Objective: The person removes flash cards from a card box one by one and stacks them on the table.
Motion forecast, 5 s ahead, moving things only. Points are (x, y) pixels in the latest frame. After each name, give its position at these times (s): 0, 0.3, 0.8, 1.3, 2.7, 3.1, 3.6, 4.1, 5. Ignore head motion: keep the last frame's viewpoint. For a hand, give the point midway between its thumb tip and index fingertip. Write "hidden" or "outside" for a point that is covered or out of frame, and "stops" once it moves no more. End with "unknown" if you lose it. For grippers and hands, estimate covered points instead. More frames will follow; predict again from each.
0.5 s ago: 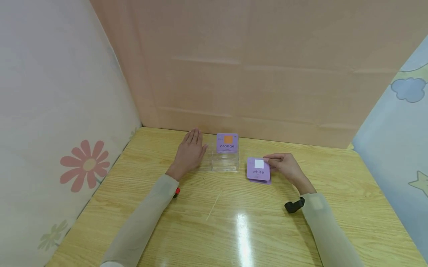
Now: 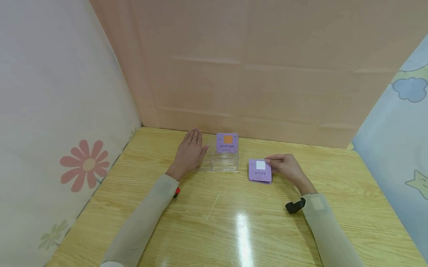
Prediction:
right hand: (271, 162) (271, 163) (271, 164) (270, 164) (271, 166) (271, 165) (270, 163) (268, 159) (260, 151)

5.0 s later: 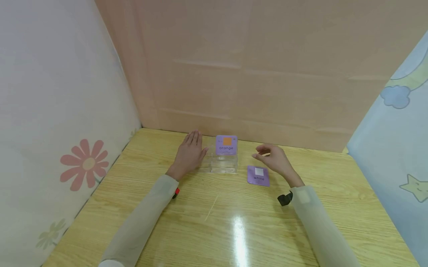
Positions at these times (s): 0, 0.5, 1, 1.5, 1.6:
right hand: (259, 153) (255, 148) (253, 146) (247, 143) (246, 142)

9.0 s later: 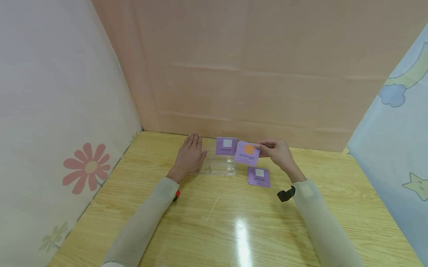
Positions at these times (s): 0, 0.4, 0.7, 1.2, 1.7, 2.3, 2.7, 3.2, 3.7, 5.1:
purple flash card labeled orange: (247, 154) (252, 159) (255, 163) (257, 169) (258, 172) (260, 174) (259, 175) (259, 176) (260, 179) (261, 179)
right hand: (260, 146) (265, 152) (267, 155) (267, 161) (268, 164) (269, 165) (269, 168) (268, 169) (270, 169) (265, 161)

